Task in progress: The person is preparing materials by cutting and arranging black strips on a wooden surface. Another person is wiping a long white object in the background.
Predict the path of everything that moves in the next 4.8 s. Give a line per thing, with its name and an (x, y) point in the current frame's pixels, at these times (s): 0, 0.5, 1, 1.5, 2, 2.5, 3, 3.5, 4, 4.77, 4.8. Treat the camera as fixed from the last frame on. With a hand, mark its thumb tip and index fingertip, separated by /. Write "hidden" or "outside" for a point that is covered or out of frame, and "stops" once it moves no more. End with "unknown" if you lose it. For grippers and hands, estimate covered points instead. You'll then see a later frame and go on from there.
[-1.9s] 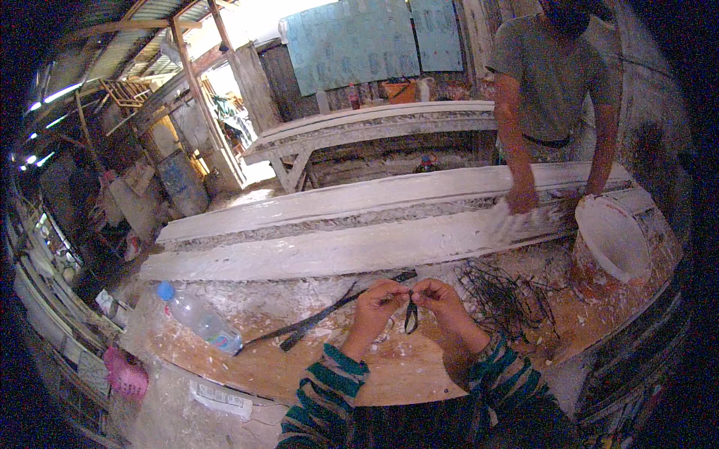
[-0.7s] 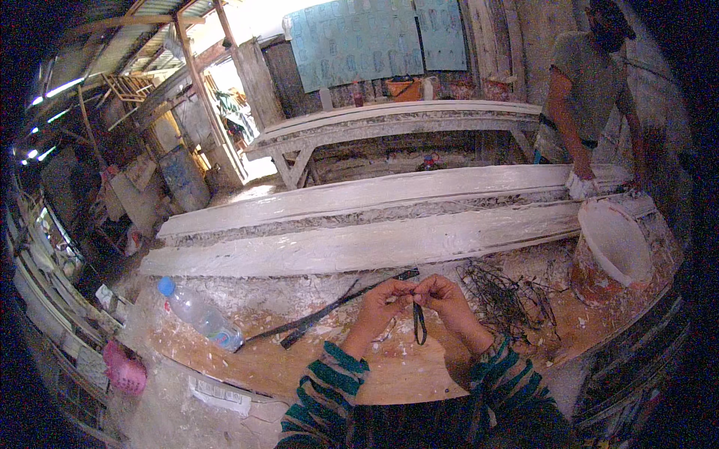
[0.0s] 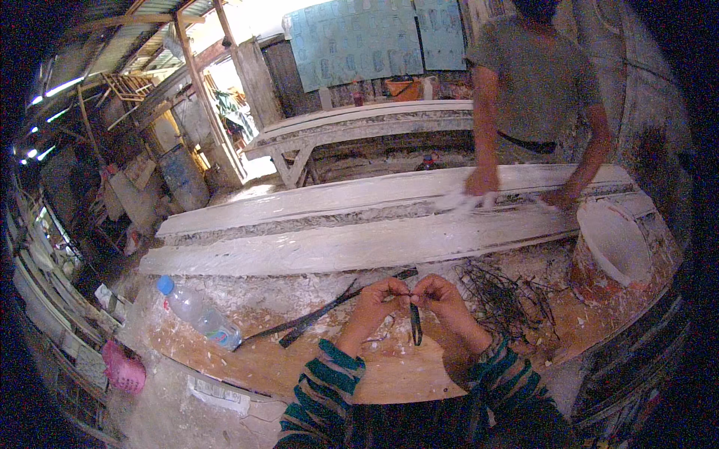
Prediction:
thin black strip: (415, 319) (415, 319) (422, 314) (421, 315) (404, 313) (426, 281) (412, 273) (409, 291) (419, 277) (398, 293) (398, 293)
left hand: (408, 301)/(405, 295) (408, 302)/(408, 293) (407, 298)/(403, 294) (393, 289)/(392, 285) (391, 287)/(387, 277) (416, 304)/(411, 275) (387, 282)/(384, 272) (391, 284)/(389, 286) (398, 291)/(393, 287) (379, 282)/(378, 276) (380, 282)/(379, 277)
right hand: (413, 300)/(418, 295) (413, 300)/(418, 296) (410, 301)/(408, 289) (409, 304)/(410, 290) (405, 312)/(403, 292) (423, 286)/(423, 282) (440, 274)/(436, 268) (426, 285)/(431, 269) (437, 276)/(442, 261) (410, 314)/(411, 311) (412, 310)/(414, 308)

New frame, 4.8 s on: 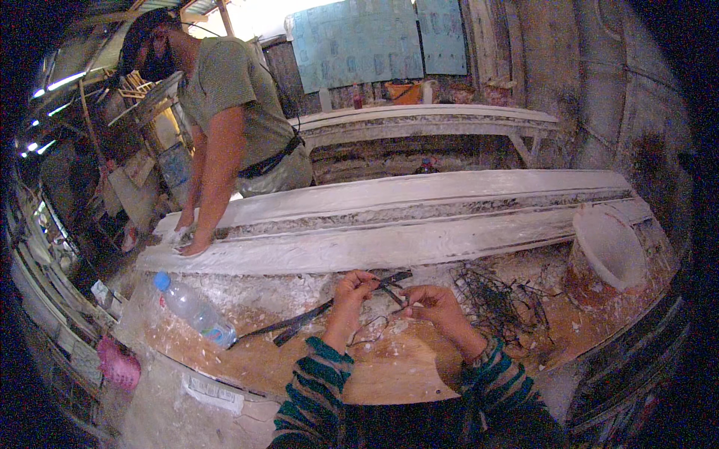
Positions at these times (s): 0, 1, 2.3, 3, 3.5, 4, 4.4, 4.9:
thin black strip: (392, 294) (407, 280) (424, 298) (387, 299) (412, 302) (432, 295) (398, 284) (392, 296)
left hand: (375, 283)/(373, 278) (382, 283)/(375, 288) (413, 321)/(403, 318) (373, 277)/(367, 277) (400, 301)/(395, 299) (422, 325)/(413, 324) (374, 279)/(369, 281) (374, 281)/(371, 283)
right hand: (405, 312)/(407, 309) (430, 280)/(429, 277) (438, 270)/(440, 271) (400, 323)/(398, 318) (420, 297)/(427, 294) (438, 272)/(438, 260) (422, 285)/(420, 281) (405, 311)/(407, 310)

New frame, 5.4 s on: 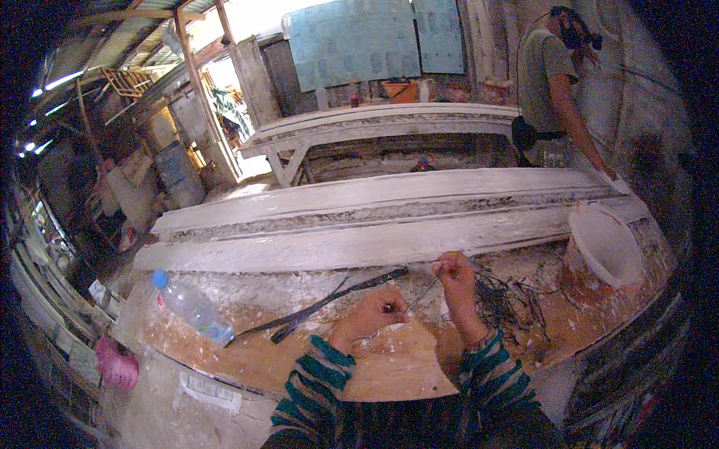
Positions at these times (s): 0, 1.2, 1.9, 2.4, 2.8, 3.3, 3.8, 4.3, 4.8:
thin black strip: (422, 294) (392, 294) (428, 293) (376, 299) (390, 304) (394, 298) (424, 298) (414, 299) (377, 294)
left hand: (409, 317)/(400, 314) (379, 285)/(379, 283) (415, 321)/(409, 318) (365, 274)/(361, 277) (384, 284)/(378, 286) (388, 288)/(384, 287) (418, 325)/(416, 322) (404, 313)/(404, 315) (352, 267)/(352, 274)
right hand: (435, 269)/(438, 263) (407, 315)/(409, 312) (438, 269)/(440, 264) (391, 318)/(391, 314) (395, 324)/(396, 319) (398, 313)/(406, 310) (428, 276)/(429, 274) (420, 280)/(422, 275) (394, 305)/(400, 308)

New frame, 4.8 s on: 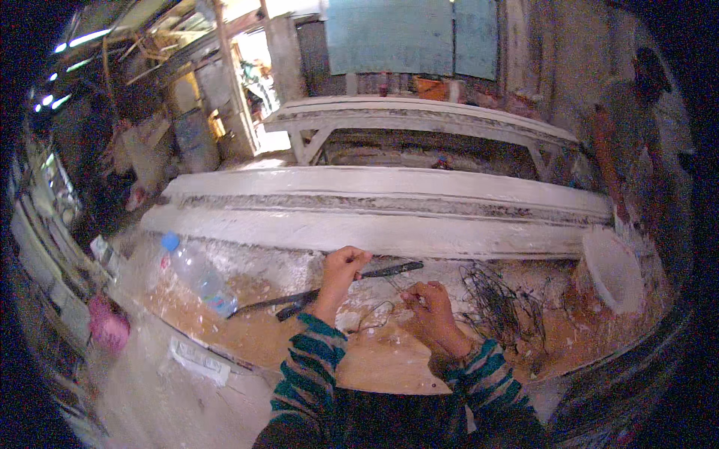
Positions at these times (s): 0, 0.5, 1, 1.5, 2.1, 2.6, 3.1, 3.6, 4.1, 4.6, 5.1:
thin black strip: (391, 284) (380, 277) (470, 314) hidden hidden hidden hidden hidden hidden hidden hidden
wide black strip: (362, 276) (362, 276) (362, 276) (362, 276) (353, 301) (362, 270) (397, 249) (393, 252) (394, 247) (388, 252) (387, 253)
long curved black strip: (288, 299) (288, 299) (288, 299) (288, 299) (292, 309) (311, 292) (297, 287) stops
left hand: (370, 254)/(368, 260) (361, 244)/(358, 253) (335, 271)/(335, 267) (326, 289)/(325, 289) (329, 311)/(328, 308) (318, 263)/(318, 256) (416, 277)/(407, 277) (400, 273)/(390, 278) (398, 273)/(394, 270) (401, 277)/(399, 273) (405, 279)/(398, 269)
right hand: (406, 297)/(411, 301) (390, 295)/(396, 300) (509, 310)/(502, 310) (489, 298)/(479, 301) (391, 323)/(391, 310) (417, 292)/(418, 292) (424, 285)/(424, 286) (400, 304)/(400, 305) (408, 298)/(404, 301) (410, 294)/(412, 291) (405, 303)/(411, 292)

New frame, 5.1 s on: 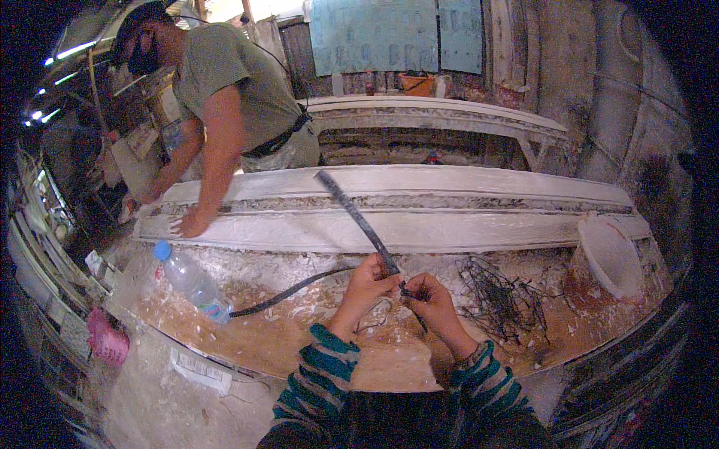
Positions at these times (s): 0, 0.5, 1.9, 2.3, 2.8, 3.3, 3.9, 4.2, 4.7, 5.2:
wide black strip: (382, 251) (393, 248) (380, 276) (381, 279) (406, 292) (406, 288) stops
left hand: (401, 276)/(394, 267) (403, 275)/(397, 265) (378, 262)/(368, 246) (381, 260)/(371, 247) (406, 282)/(402, 265) (403, 281)/(401, 271) (403, 277)/(403, 281) (401, 282)/(397, 286) (400, 277)/(401, 283) (409, 292)/(409, 283)
right hand: (403, 301)/(409, 289) (410, 292)/(409, 285) (394, 331)/(391, 314) (393, 329)/(390, 313) (411, 289)/(410, 293) (411, 290)/(413, 294) (416, 284)/(419, 289) stops

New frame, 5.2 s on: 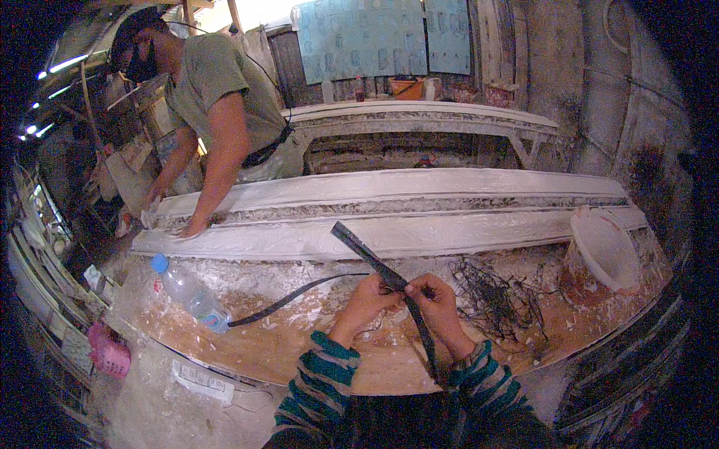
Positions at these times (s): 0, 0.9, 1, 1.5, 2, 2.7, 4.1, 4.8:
wide black strip: (402, 287) (406, 288) (406, 288) (398, 275) (405, 275) (402, 274) (411, 304) (410, 302)
left hand: (403, 296)/(403, 286) (399, 287)/(398, 277) (398, 286)/(398, 276) (392, 279)/(388, 265) (400, 289)/(397, 273) (400, 289)/(399, 284) (401, 289)/(398, 276) (394, 274)/(396, 282)

